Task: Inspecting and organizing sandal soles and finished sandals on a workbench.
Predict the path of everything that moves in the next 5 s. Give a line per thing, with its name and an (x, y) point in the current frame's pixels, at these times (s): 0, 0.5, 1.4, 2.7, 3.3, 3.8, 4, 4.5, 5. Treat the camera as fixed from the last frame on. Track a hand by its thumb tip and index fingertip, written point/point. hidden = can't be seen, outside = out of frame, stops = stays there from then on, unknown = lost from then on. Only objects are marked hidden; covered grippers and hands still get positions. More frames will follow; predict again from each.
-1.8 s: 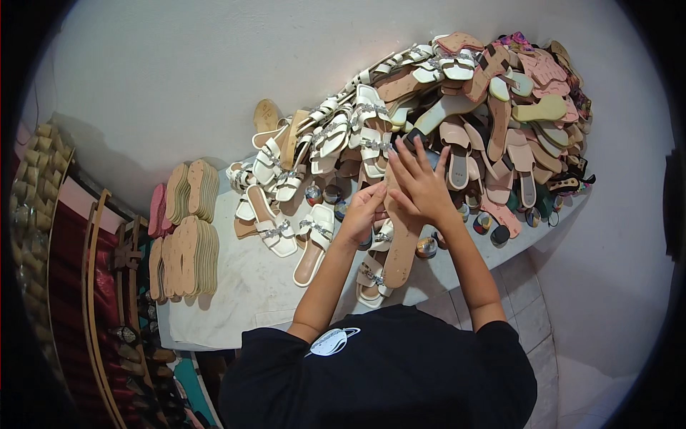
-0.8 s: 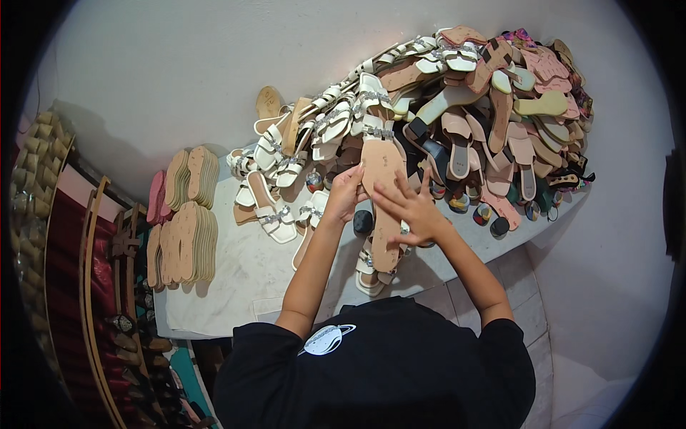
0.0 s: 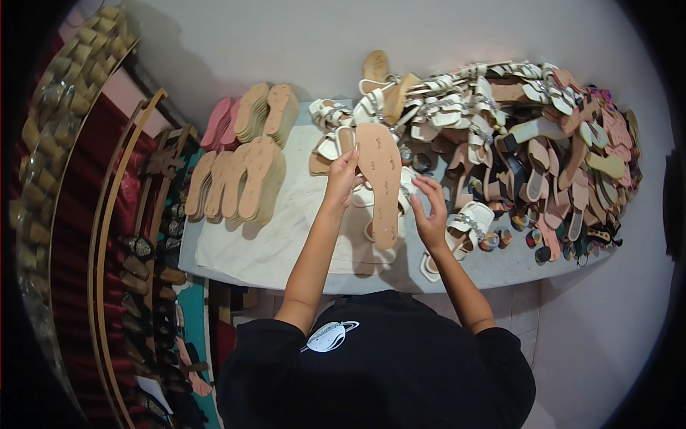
tan sandal sole: (382, 182) (302, 176) (274, 101) (279, 109) stops
left hand: (356, 150)/(367, 150) (281, 153)/(294, 150) (273, 112)/(274, 107) (278, 116)/(277, 115) (308, 120)/(304, 110) (423, 158)/(422, 143) (462, 168)/(461, 154) (506, 161)/(506, 148) (511, 145)/(511, 117)
right hand: (409, 202)/(407, 188) (320, 189)/(331, 167) (282, 110)/(291, 98) (287, 115)/(296, 105) (317, 125)/(322, 112) (433, 162)/(442, 150) (473, 173)/(482, 163) (512, 172)/(518, 165) (528, 161)/(533, 154)

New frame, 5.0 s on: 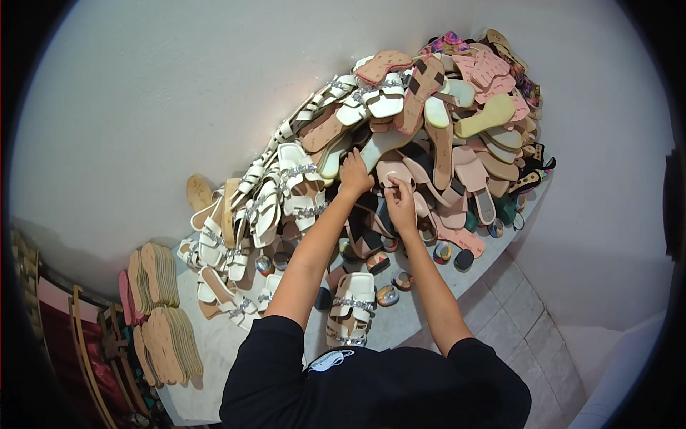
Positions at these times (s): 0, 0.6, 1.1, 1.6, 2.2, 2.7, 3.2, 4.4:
tan sandal sole with pale backing: (381, 146) (382, 143) (377, 158) (361, 223) (331, 236) (326, 251) (301, 272) (208, 314)
tan sandal sole: hidden hidden hidden (372, 218) (374, 224) (372, 241) stops
left hand: (369, 177)/(353, 148) (365, 172)/(357, 153) (369, 198)/(349, 174) (358, 244)/(359, 250) (321, 262)/(317, 254) (323, 277)/(324, 269) (307, 301)/(306, 289) (239, 329)/(240, 319)
right hand: (387, 191)/(390, 179) (391, 194)/(393, 183) (384, 204)/(390, 191) (370, 226)/(375, 210) (368, 240)/(377, 223) (331, 229)/(331, 200) (330, 302)/(313, 295) (257, 353)/(242, 336)

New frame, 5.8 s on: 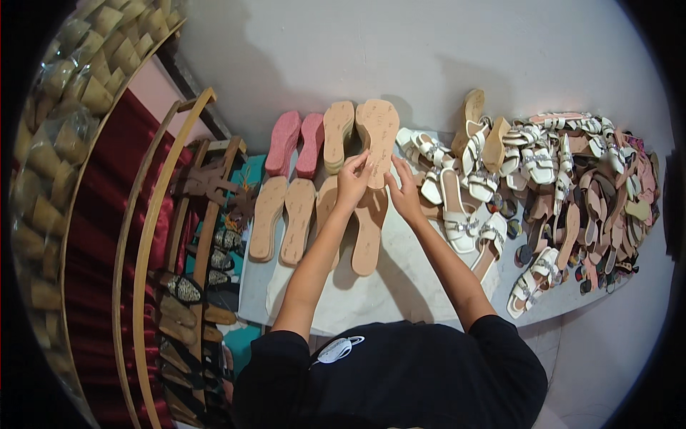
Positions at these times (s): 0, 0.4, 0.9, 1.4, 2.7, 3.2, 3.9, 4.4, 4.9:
tan sandal sole with pale backing: (377, 139) (374, 126) (372, 129) (370, 130) (381, 133) stops
left hand: (371, 164)/(366, 150) (370, 147)/(365, 134) (369, 150)/(364, 140) (367, 154)/(362, 144) (541, 260)/(543, 246) (552, 266)/(557, 250) (549, 262)/(560, 244) (560, 263)/(568, 250) (538, 248)/(542, 240)
right hand: (387, 176)/(392, 157) (382, 155)/(386, 141) (381, 156)/(386, 143) (379, 158)/(383, 144) (540, 263)/(548, 253) (556, 263)/(563, 258) (561, 266)/(564, 260) (567, 268)/(570, 261) (572, 269)/(575, 262)

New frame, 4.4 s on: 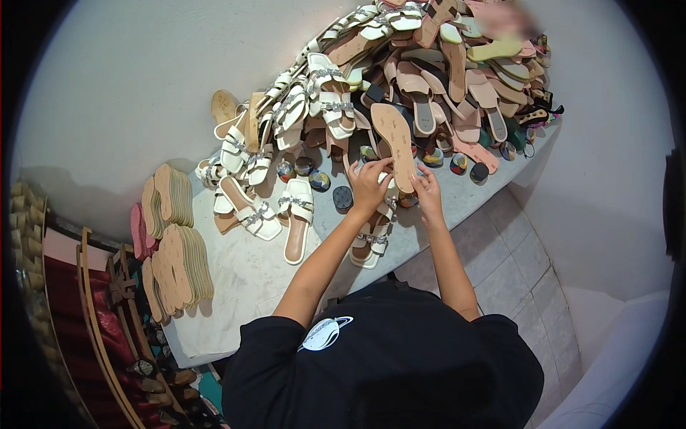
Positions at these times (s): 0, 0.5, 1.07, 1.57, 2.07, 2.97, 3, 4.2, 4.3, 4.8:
tan sandal sole: (397, 145) (405, 140) (398, 135) (400, 145) (413, 135) (349, 170) (350, 172) (328, 189) (327, 187) (344, 190)
left hand: (393, 178)/(390, 159) (356, 181)/(353, 171) (366, 168)/(361, 155) (396, 154)/(390, 143) (404, 166)/(404, 172) (341, 208)/(341, 208) (342, 211)/(342, 210) (326, 233)/(323, 231) (327, 232)/(324, 231) (352, 240)/(347, 236)
right hand: (412, 177)/(417, 166) (418, 173)/(423, 162) (420, 174)/(421, 161) (430, 183)/(424, 170) (432, 171)/(430, 158) (395, 188)/(399, 165) (392, 187)/(397, 161) (400, 219)/(395, 159) (396, 218)/(390, 164) (338, 180)/(334, 139)

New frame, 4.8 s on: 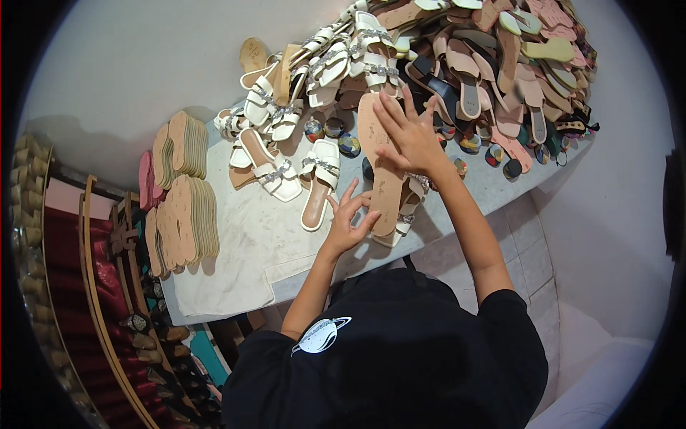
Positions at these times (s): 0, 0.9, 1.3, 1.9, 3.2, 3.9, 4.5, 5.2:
tan sandal sole: (383, 161) (269, 180) (226, 194) (169, 169) (179, 139) stops
left hand: (379, 215)/(373, 210) (287, 217)/(289, 221) (239, 229)/(242, 232) (181, 202)/(184, 196) unknown
right hand: (376, 149)/(378, 104) (297, 255)/(285, 212) (255, 237)/(242, 221) (189, 202)/(191, 176) (191, 158)/(199, 140) (212, 157)/(212, 138) (338, 158)/(346, 138) (488, 126)/(495, 116)

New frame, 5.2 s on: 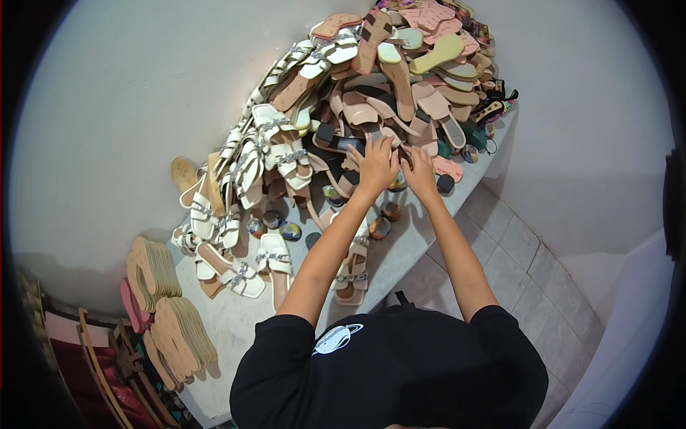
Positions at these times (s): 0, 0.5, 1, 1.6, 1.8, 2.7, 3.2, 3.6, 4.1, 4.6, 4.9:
tan sandal sole: (400, 88) (400, 88) (400, 89) (396, 103) (394, 127) (373, 216) (361, 215) (322, 224) (269, 249) (192, 311) (175, 334)
left hand: (395, 155)/(390, 138) (403, 119)/(394, 104) (398, 111)/(387, 101) (394, 122)/(391, 118) (391, 154)/(390, 152) (368, 245)/(366, 237) (358, 242)/(360, 237) (330, 249)/(331, 242) (282, 278)/(281, 268) (210, 333)/(207, 325) (189, 350)/(186, 344)
right hand: (402, 162)/(406, 148) (405, 128)/(413, 110) (406, 121)/(414, 107) (411, 128)/(414, 116) (409, 168)/(412, 150) (366, 205)/(359, 172) (388, 222)/(367, 215) (356, 282)/(338, 255) (311, 274)/(300, 260) (227, 332)/(215, 315) (207, 349)/(196, 334)

